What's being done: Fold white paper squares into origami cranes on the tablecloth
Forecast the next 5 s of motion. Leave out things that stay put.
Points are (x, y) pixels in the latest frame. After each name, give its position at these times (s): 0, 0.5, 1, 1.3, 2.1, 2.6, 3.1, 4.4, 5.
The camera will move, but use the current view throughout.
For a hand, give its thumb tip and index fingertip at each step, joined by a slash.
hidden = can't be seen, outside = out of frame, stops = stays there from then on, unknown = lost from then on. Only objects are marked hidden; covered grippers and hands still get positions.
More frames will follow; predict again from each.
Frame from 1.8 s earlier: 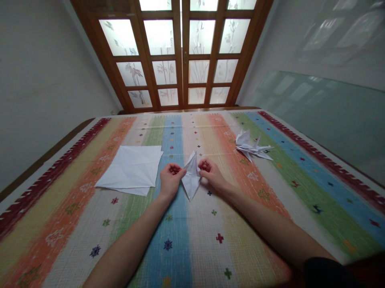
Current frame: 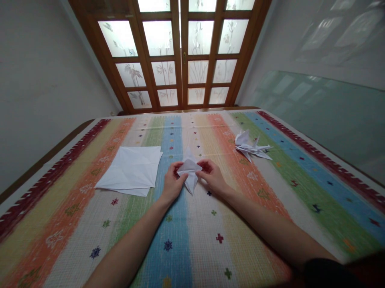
left hand: (189, 174)/(183, 164) (188, 173)/(188, 176) (182, 166)/(176, 165) (198, 181)/(189, 163) (178, 169)/(164, 160) (185, 170)/(185, 169) (182, 169)/(173, 164) (182, 172)/(175, 168) (168, 162)/(168, 173)
right hand: (195, 173)/(198, 165) (195, 171)/(198, 173) (192, 177)/(192, 176) (197, 168)/(201, 172) (197, 176)/(203, 178) (196, 171)/(196, 170) (193, 172)/(193, 174) (196, 175)/(190, 171) (201, 174)/(198, 176)

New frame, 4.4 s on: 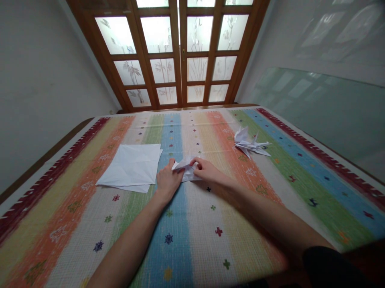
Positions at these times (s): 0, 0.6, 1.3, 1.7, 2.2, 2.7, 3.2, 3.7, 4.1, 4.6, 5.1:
white origami paper: (186, 168) (183, 168) (196, 148) (199, 163) (198, 162) (197, 163) (200, 162) (139, 162) (135, 162) (134, 164) (136, 159)
left hand: (182, 169)/(175, 165) (168, 160)/(168, 170) (160, 150)/(178, 152) (180, 169)/(175, 158) (182, 172)/(181, 169) (177, 172)/(176, 168) (179, 168)/(179, 168) (111, 170)/(109, 170) (152, 156)/(143, 148) (149, 156)/(151, 156) (167, 173)/(164, 159)
right hand: (195, 172)/(190, 168) (201, 171)/(198, 173) (215, 147)/(216, 148) (216, 161)/(216, 153) (183, 169)/(185, 152) (202, 174)/(205, 155) (215, 219)/(200, 191) (215, 185)/(209, 178) (221, 176)/(217, 169) (248, 151)/(251, 145) (244, 148)/(243, 147)

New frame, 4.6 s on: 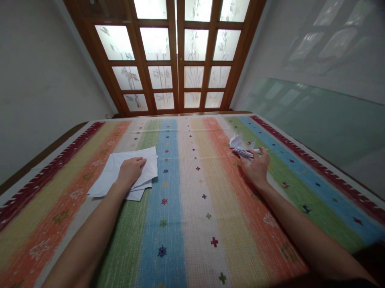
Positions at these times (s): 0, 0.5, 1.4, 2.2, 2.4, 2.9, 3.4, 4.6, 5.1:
white origami paper: (242, 153) (239, 152) (186, 170) (190, 181) (189, 183) (189, 168) (195, 171) (194, 171) (192, 177)
left hand: (144, 162)/(146, 161) (162, 179)/(159, 165) (196, 174)/(185, 157) (190, 181)/(195, 173) (190, 176)/(188, 171) (191, 173)/(182, 168) (191, 173)/(191, 170) (193, 179)/(192, 176) (195, 180)/(186, 173)
right hand: (243, 157)/(245, 151) (239, 155)/(238, 153) (195, 173)/(195, 174) (194, 181)/(192, 169) (193, 180)/(192, 173) (197, 170)/(198, 173) (193, 177)/(197, 172) stops

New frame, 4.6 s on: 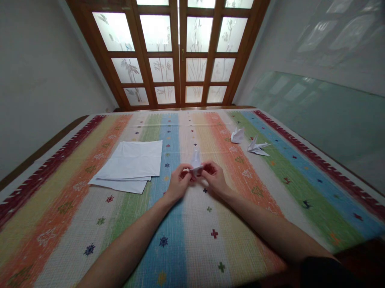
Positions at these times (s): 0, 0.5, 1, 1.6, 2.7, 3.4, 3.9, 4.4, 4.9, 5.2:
white origami paper: (196, 165) (193, 171) (195, 171) (194, 172) (195, 175) (197, 181) stops
left hand: (194, 173)/(193, 171) (196, 175)/(187, 168) (194, 173)/(194, 169) (192, 168)/(189, 167) (200, 174)/(191, 173) (199, 178)/(187, 177) (195, 174)/(186, 171) (194, 174)/(186, 172) (190, 176)/(182, 175) (193, 178)/(186, 170)
right hand: (198, 171)/(201, 168) (196, 172)/(200, 167) (199, 171)/(199, 172) (199, 168)/(197, 169) (199, 172)/(203, 176) (197, 171)/(196, 167) (194, 178)/(198, 172) (199, 173)/(199, 173) (197, 173)/(200, 165) (196, 174)/(200, 173)

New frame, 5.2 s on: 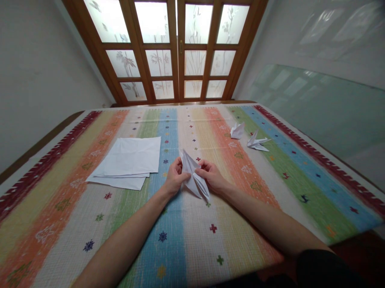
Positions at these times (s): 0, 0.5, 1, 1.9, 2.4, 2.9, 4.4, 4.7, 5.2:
white origami paper: (194, 175) (194, 174) (193, 169) (196, 165) (194, 166) (196, 167) (194, 166) (195, 168) (188, 170)
left hand: (192, 174)/(185, 166) (191, 173)/(183, 171) (191, 169)/(184, 165) (190, 165)/(188, 159) (188, 166)/(185, 156) (186, 166)/(191, 157) (188, 167)/(190, 167) (191, 168)/(192, 170) (182, 159)/(179, 157)
right hand: (195, 170)/(199, 169) (197, 168)/(201, 169) (198, 167)/(204, 168) (202, 161)/(203, 156) (200, 164)/(203, 159) (201, 161)/(204, 162) (202, 167)/(203, 169) (202, 163)/(204, 167) (196, 174)/(193, 176)

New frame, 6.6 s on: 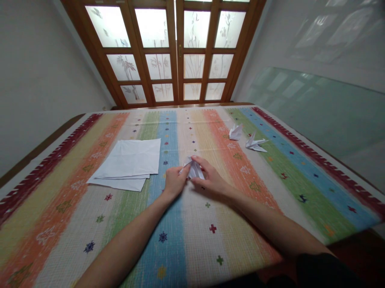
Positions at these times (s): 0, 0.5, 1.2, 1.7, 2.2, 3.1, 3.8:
white origami paper: (194, 170) (193, 167) (201, 171) (201, 177) (194, 171) (193, 156) (197, 153)
left hand: (189, 166)/(186, 180) (181, 165)/(180, 169) (198, 188)/(200, 179) (185, 183)/(189, 184) (184, 173)/(181, 171) (168, 159)/(178, 162) (176, 162)/(171, 163)
right hand: (192, 182)/(191, 158) (203, 167)/(200, 165) (202, 162)/(200, 166) (207, 159)/(210, 164) (202, 188)/(194, 170) (206, 153)/(207, 157) (215, 153)/(218, 151)

